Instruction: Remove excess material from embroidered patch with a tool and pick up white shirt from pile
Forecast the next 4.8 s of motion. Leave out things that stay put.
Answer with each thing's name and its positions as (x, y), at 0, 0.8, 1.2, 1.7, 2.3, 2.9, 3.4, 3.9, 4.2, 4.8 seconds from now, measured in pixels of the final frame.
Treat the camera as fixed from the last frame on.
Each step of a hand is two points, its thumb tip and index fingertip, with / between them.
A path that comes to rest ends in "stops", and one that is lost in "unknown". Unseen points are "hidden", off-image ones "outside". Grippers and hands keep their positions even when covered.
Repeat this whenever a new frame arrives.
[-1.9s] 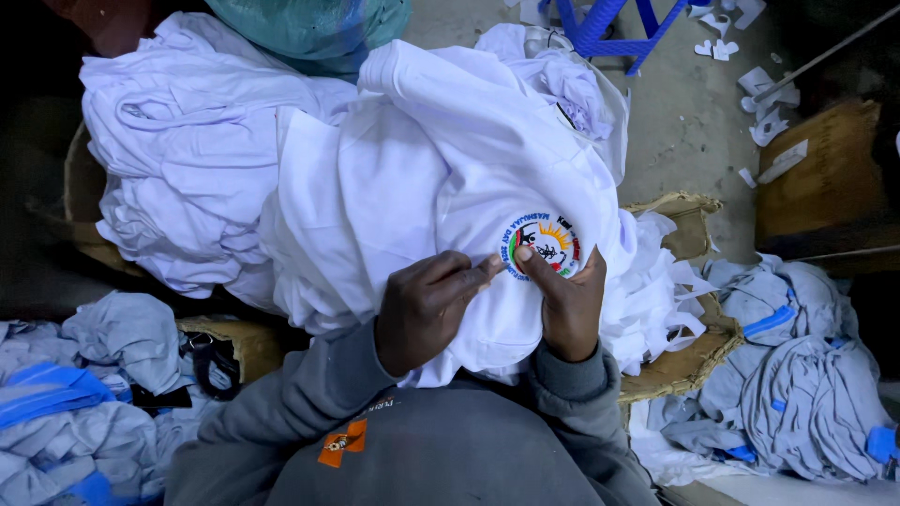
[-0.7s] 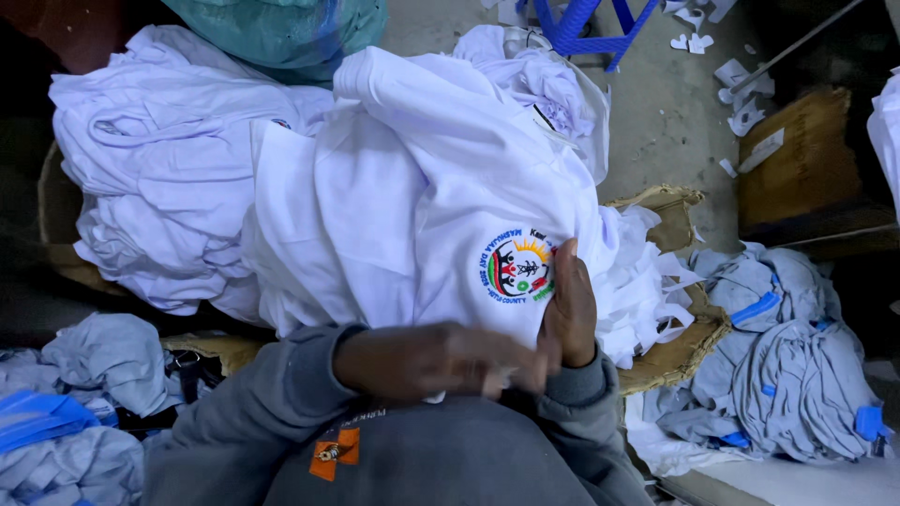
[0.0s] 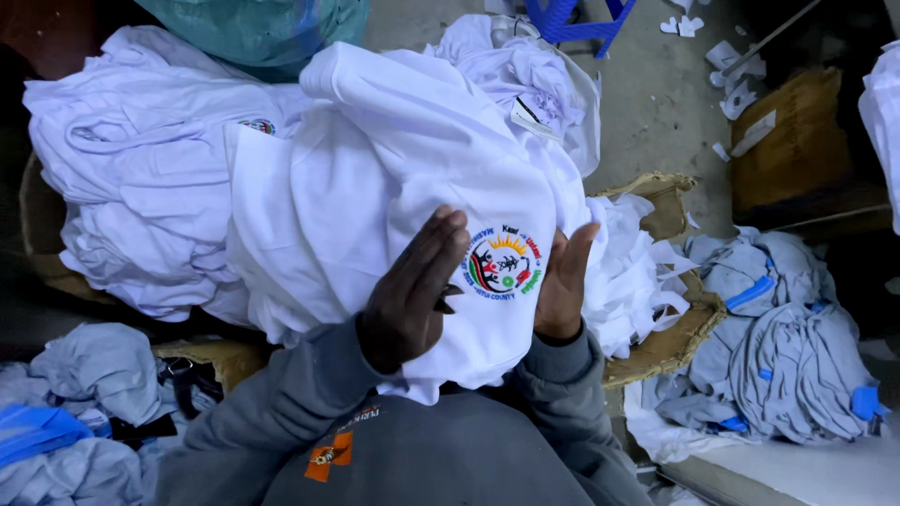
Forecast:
white polo shirt with embroidered logo: (436, 214) (445, 220) (446, 220) (443, 221) (429, 215) (431, 245) (389, 242) (352, 209) (346, 209) (353, 228)
white polo shirt with embroidered logo: (155, 138) (155, 138) (155, 138) (155, 138) (155, 138) (155, 138) (155, 138) (172, 163) (158, 149) (45, 9)
small metal thread snips: (446, 298) (492, 303) (497, 303) (494, 301) (492, 427) hidden hidden hidden hidden hidden
left hand: (455, 279)/(478, 242) (492, 317)/(510, 282) (484, 311)/(512, 284) (483, 312)/(508, 282) (489, 453)/(537, 420) (355, 162)/(351, 110) (338, 160)/(345, 121) (179, 192)/(163, 209) (193, 115)/(189, 126) outside
right hand: (583, 225)/(499, 191) (569, 224)/(529, 227) (573, 224)/(533, 227) (573, 225)/(534, 232) (601, 234)/(520, 230) (596, 232)/(592, 197) (544, 238)/(563, 156) (434, 236)/(420, 167) (420, 231)/(411, 161) (417, 238)/(408, 169)

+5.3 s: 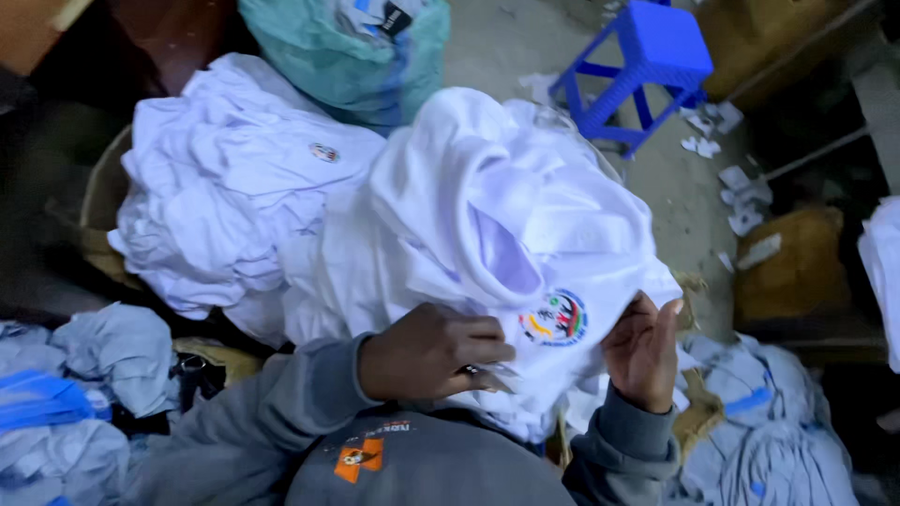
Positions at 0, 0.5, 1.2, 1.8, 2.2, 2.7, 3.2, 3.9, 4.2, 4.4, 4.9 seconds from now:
white polo shirt with embroidered logo: (557, 270) (688, 300) stops
white polo shirt with embroidered logo: (506, 246) (535, 250) (528, 238) (527, 239) (539, 246) (532, 245) (531, 244) (530, 247) (522, 242) stops
small metal thread snips: (481, 374) (467, 352) (503, 325) (501, 306) (517, 309) (527, 305) (521, 312) (495, 301) (505, 306) (509, 313) (497, 296)
left hand: (499, 386)/(504, 361) (520, 356)/(547, 349) (514, 334)/(524, 299) (527, 306)/(529, 299) (523, 310)/(524, 303) (528, 321)/(536, 285) (515, 320)/(529, 295) (500, 313)/(508, 276) (503, 317)/(515, 289) (506, 323)/(518, 300) (497, 308)/(506, 283)
right hand: (681, 309)/(619, 297) (590, 301)/(592, 266) (552, 301)/(563, 273) (581, 303)/(649, 301) (550, 315)/(550, 302) (564, 305)/(558, 307) (574, 299)/(555, 314) (569, 325)/(572, 315) (532, 309)/(530, 304) (545, 304)/(541, 303) (532, 307)/(528, 305)

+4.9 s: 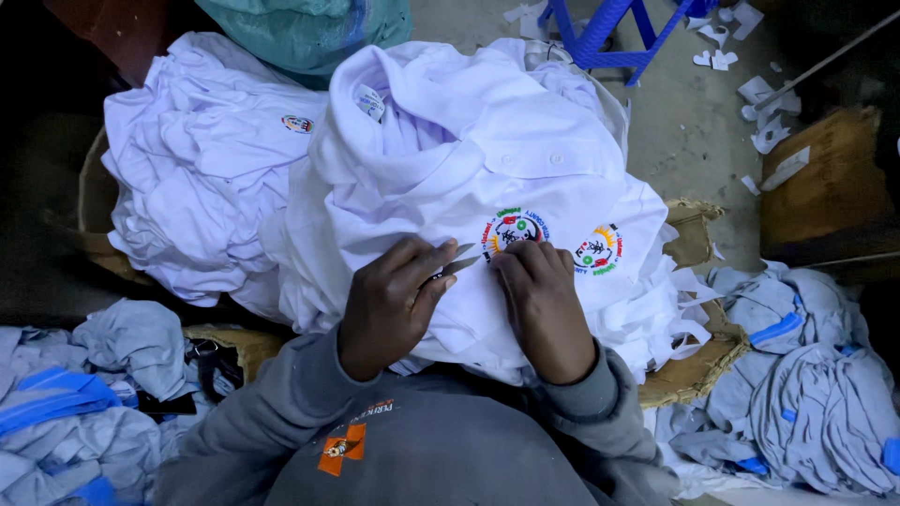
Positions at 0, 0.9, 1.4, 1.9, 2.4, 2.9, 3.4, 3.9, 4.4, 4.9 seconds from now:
small metal thread snips: (453, 263) (459, 272) (482, 266) (483, 272) (472, 273) (481, 257) (470, 255) (475, 253) (482, 265) (476, 251)
left hand: (454, 275)/(460, 248) (455, 278)/(467, 261) (466, 282)/(481, 266) (469, 284)/(482, 272) (466, 285)/(479, 257) (464, 272)/(490, 255) (464, 269)/(494, 259) (479, 272)/(495, 249) (483, 271)/(494, 262) (469, 261)/(486, 252)
right hand: (497, 270)/(495, 268) (499, 273)/(497, 264) (515, 265)/(510, 269) (514, 268)/(503, 267) (623, 271)/(609, 264) (526, 246)/(536, 219) (539, 241)/(548, 214) (535, 243)/(546, 217) (543, 253)/(549, 231) (557, 259)/(544, 237)

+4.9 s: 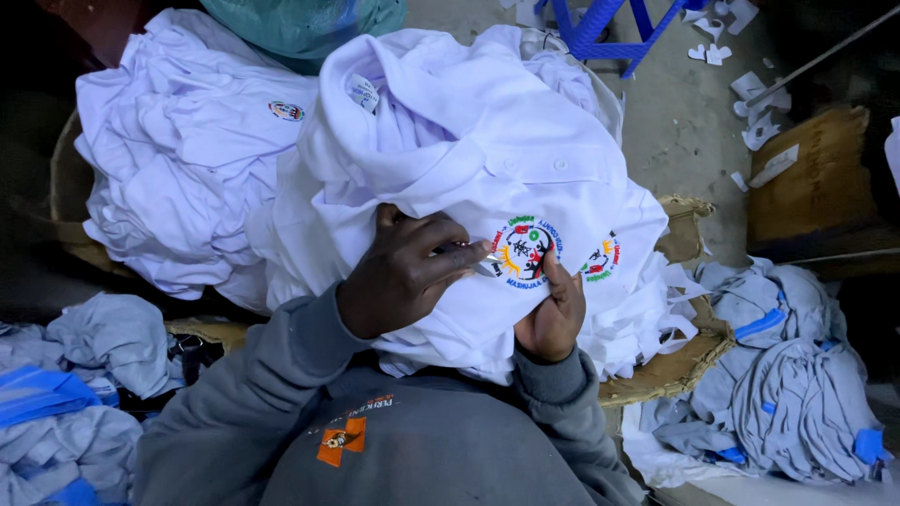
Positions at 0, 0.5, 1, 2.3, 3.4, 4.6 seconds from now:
left hand: (468, 264)/(486, 255) (473, 260)/(489, 245) (485, 254)/(497, 247) (484, 260)/(495, 245) (484, 257)/(502, 244) (481, 255)/(492, 238)
right hand: (555, 259)/(542, 237) (546, 262)/(556, 230) (546, 252)/(554, 224) (536, 260)/(547, 232) (531, 259)/(544, 228) (537, 270)/(553, 243)

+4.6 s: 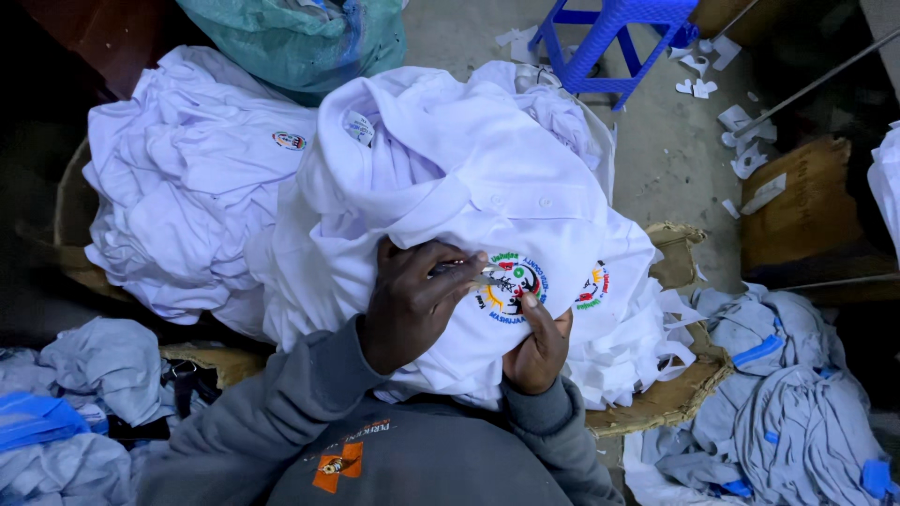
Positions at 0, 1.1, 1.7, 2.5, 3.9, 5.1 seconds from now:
small metal thread snips: (467, 266) (473, 269) (458, 272) (460, 271) (469, 296) (465, 290)
left hand: (475, 282)/(486, 266) (481, 273)/(492, 267) (463, 285)/(475, 268) (460, 278)/(473, 275) (481, 305)/(479, 277) (469, 291)/(474, 278)
right hand: (531, 297)/(546, 271) (523, 303)/(542, 277) (528, 302)/(535, 251) (536, 302)/(524, 255) (523, 311)/(541, 254) (530, 305)/(519, 271)

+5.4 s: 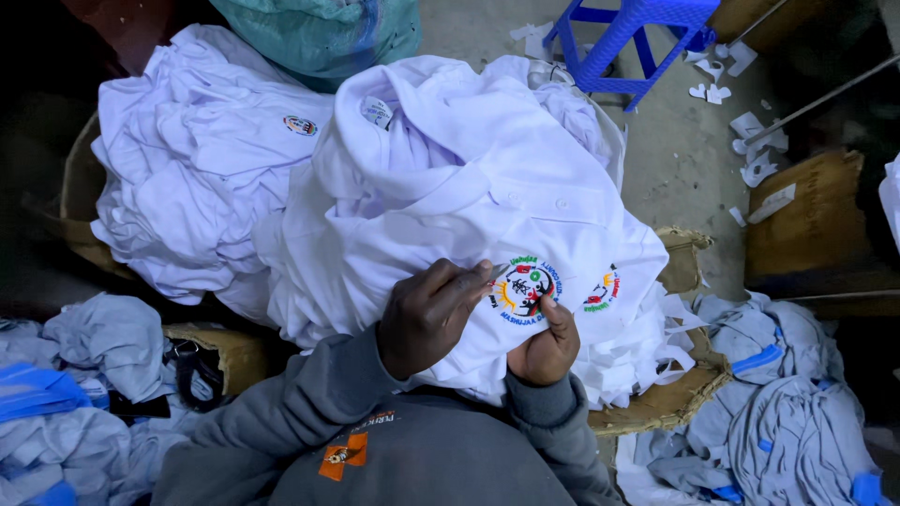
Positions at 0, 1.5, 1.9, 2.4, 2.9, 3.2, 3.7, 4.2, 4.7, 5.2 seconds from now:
left hand: (486, 287)/(493, 273) (474, 288)/(486, 269) (478, 291)/(487, 275) (482, 284)/(490, 281) (482, 289)/(486, 279) (480, 289)/(490, 280) (476, 295)/(485, 282) (479, 294)/(482, 289) (479, 291)/(485, 286) (477, 292)/(487, 283)
right hand: (543, 301)/(534, 263) (551, 299)/(536, 262) (549, 302)/(536, 264) (547, 304)/(537, 264) (547, 303)/(537, 260) (544, 305)/(537, 259) (545, 310)/(545, 260) (546, 310)/(551, 255) (537, 312)/(546, 263) (538, 312)/(547, 261)

